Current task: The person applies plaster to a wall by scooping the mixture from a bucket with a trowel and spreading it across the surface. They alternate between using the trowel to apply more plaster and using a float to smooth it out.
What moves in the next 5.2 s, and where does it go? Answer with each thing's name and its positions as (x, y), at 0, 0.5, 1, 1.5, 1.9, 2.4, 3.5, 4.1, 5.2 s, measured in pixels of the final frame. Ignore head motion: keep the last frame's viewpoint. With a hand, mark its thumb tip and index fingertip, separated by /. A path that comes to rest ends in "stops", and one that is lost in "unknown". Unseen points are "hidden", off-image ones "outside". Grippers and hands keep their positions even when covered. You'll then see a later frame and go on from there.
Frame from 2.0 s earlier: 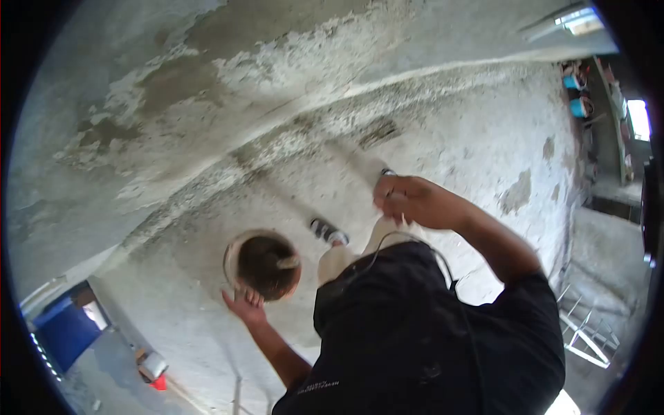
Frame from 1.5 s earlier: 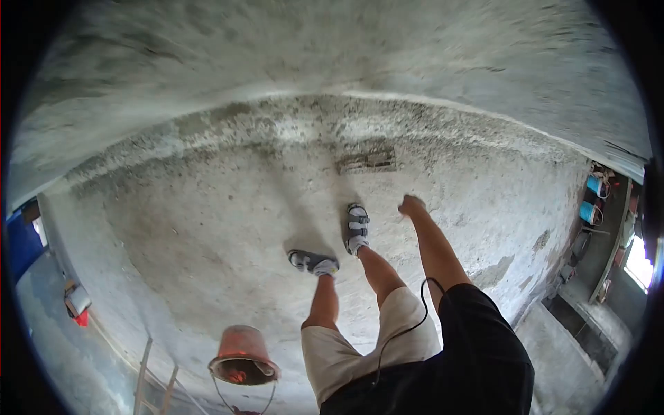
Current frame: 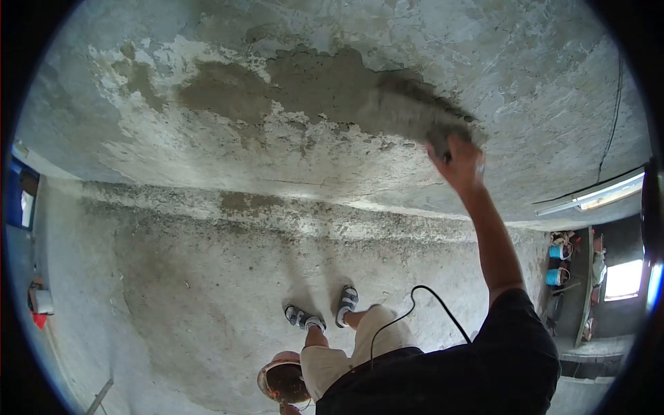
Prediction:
orange plaster bucket: (284, 379) (268, 373) (277, 366) (273, 372) (277, 373) (281, 374) (275, 369) (272, 359) (274, 375)
rectangular plastering float: (420, 117) (376, 177) (392, 139) (417, 103) (360, 177) (343, 96) (407, 181) (406, 193) (342, 52)
left hand: (278, 396)/(285, 403) (269, 384)/(276, 387) stops
right hand: (426, 150)/(445, 152) (375, 192)/(382, 183) (396, 162)/(408, 156) (418, 130)/(434, 133) (355, 184)/(364, 181) (340, 118)/(362, 119) (407, 195)/(417, 192) (400, 198)/(409, 197) (327, 87)/(357, 96)

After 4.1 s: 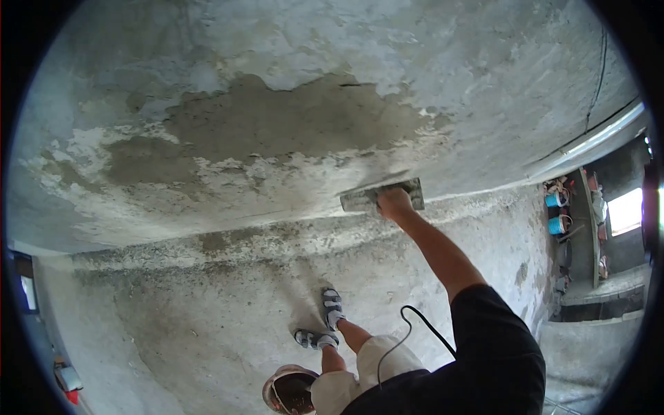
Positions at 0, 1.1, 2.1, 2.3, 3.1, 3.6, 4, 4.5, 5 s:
orange plaster bucket: (290, 391) (297, 405) (301, 400) (300, 400) (293, 397) (287, 385) (282, 375) (281, 352) (276, 349)
rectangular plastering float: (382, 196) (265, 68) (283, 183) (318, 218) (353, 201) (359, 190) (355, 271) (344, 267) (344, 267)
pointed trowel: hidden (312, 396) hidden hidden hidden hidden hidden (297, 358) (303, 345)
left hand: (292, 400)/(298, 403) (301, 405)/(309, 407) outside (304, 414)/outside (298, 414)/(301, 413) (287, 402)/(291, 406) (279, 398)/(281, 404) (271, 376)/(272, 383) (245, 377)/(253, 376)
right hand: (375, 207)/(385, 204) (230, 137)/(273, 131) (276, 204)/(284, 202) (303, 231)/(310, 230) (357, 206)/(367, 202) (373, 198)/(380, 195) (361, 269)/(366, 264) (360, 281)/(364, 273) (390, 287)/(392, 280)

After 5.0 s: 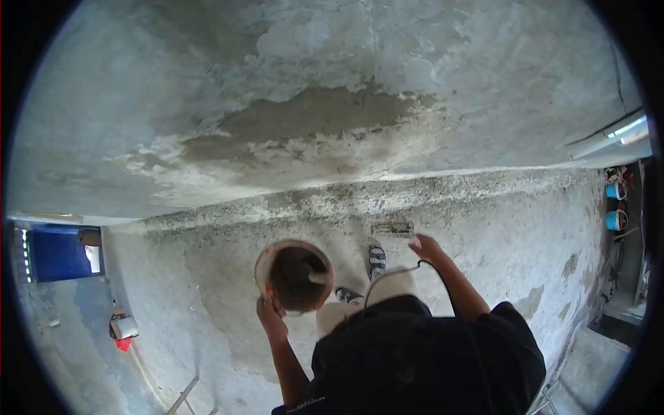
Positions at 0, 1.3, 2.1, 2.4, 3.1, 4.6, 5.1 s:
orange plaster bucket: (295, 276) (223, 312) (264, 250) (257, 252) (255, 273) (285, 263) (315, 252)
pointed trowel: (315, 277) (243, 323) (289, 255) (283, 256) (280, 274) (303, 266) (333, 274)
left hand: (267, 293)/(274, 295) (177, 318)/(207, 284) (193, 280)/(221, 249) (190, 284)/(217, 251) (190, 302)/(214, 270) (244, 297)/(262, 275) (287, 286)/(306, 266)
right hand: (408, 246)/(412, 240) (372, 188)/(430, 159) (357, 105)/(404, 56) (362, 112)/(401, 57) (366, 117)/(357, 105) (392, 226)/(392, 223) (345, 289)/(338, 275)

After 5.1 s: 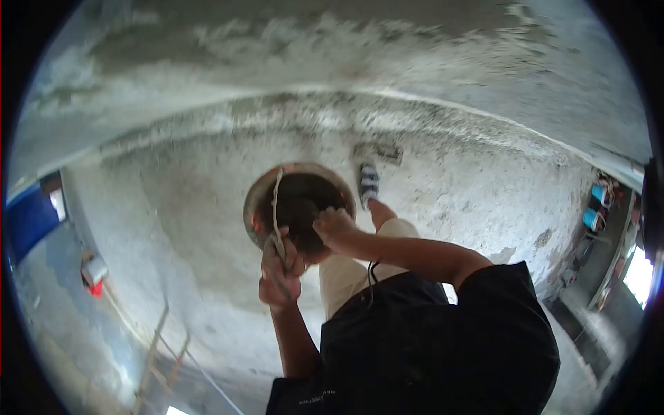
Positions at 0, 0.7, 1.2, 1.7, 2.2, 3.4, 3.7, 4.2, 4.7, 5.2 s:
orange plaster bucket: (299, 211) (398, 261) (263, 353) (134, 275) (98, 193) (189, 156) (181, 150) (195, 150) (191, 153) (196, 148)
pointed trowel: (314, 221) (299, 236) (280, 255) (226, 212) (238, 173) (230, 59) (267, 75) (233, 58) (227, 68) (214, 196)
left hand: (258, 275)/(283, 229) (315, 285)/(366, 210) (147, 352)/(243, 293) (54, 248)/(103, 211) (45, 148)/(93, 139) (136, 127)/(154, 142) (136, 128)/(154, 142) (136, 125)/(154, 141) (142, 127)/(160, 140) (157, 132)/(170, 138)
right hand: (329, 242)/(321, 222) (383, 230)/(384, 227) (299, 261)/(314, 255) (278, 234)/(277, 225) (278, 242)/(272, 216) (182, 110)/(216, 100) (213, 113)/(250, 109) (189, 117)/(222, 106) (189, 119)/(221, 107) (216, 243)/(229, 227)

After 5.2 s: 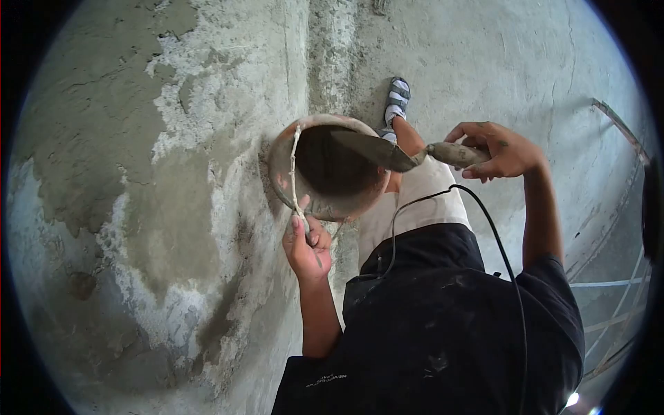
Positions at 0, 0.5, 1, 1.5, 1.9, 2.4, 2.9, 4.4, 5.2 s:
orange plaster bucket: (330, 168) (358, 152) (348, 168) (321, 180) (312, 179) (314, 175) (322, 173) (351, 142) (338, 147)
pointed trowel: (399, 157) (350, 174) (373, 184) (310, 36) (207, 74) (221, 88) (226, 68) (345, 141) (392, 160)
left hand: (291, 218)/(307, 202) (320, 214)/(331, 196) (294, 228)/(326, 200) (281, 237)/(309, 212) (269, 238)/(294, 214) (271, 233)/(295, 212) (270, 230)/(296, 209) (314, 199)/(325, 182) (271, 231)/(310, 195)
right hand: (463, 176)/(448, 150) (376, 187)/(376, 179) (430, 187)/(416, 180) (387, 112)/(379, 65) (260, 140)/(273, 88) (267, 158)/(275, 112) (271, 134)/(279, 92) (374, 171)/(370, 150) (466, 167)/(439, 161)

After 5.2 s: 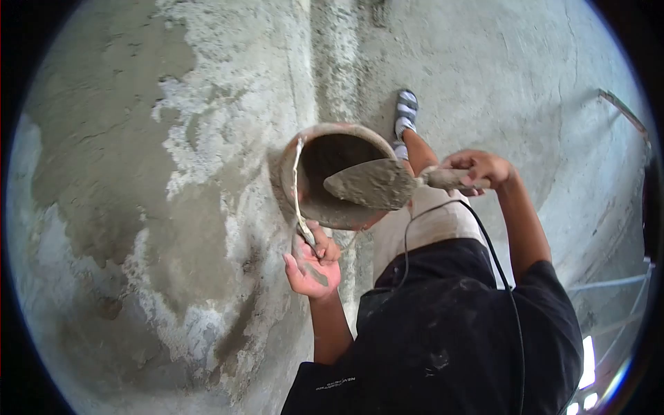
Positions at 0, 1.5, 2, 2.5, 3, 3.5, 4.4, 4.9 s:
orange plaster bucket: (339, 175) (324, 201) (322, 198) (332, 189) (340, 177) (351, 187) (324, 189) (338, 192)
pointed trowel: (394, 183) (233, 176) (270, 170) (379, 181) (346, 180) (361, 207) (333, 91) (202, 155)
left hand: (280, 257)/(316, 222) (283, 249)/(295, 229) (286, 244)/(301, 225) (304, 232)/(314, 216) (356, 242)/(359, 224) (382, 240)/(382, 221) (298, 234)/(314, 220) (297, 239)/(313, 226)
right hand: (467, 186)/(442, 180) (289, 243)/(291, 197) (321, 231)/(323, 190) (425, 196)/(411, 171) (383, 199)/(377, 178) (408, 210)/(399, 195) (406, 174)/(392, 125) (260, 220)/(265, 175)

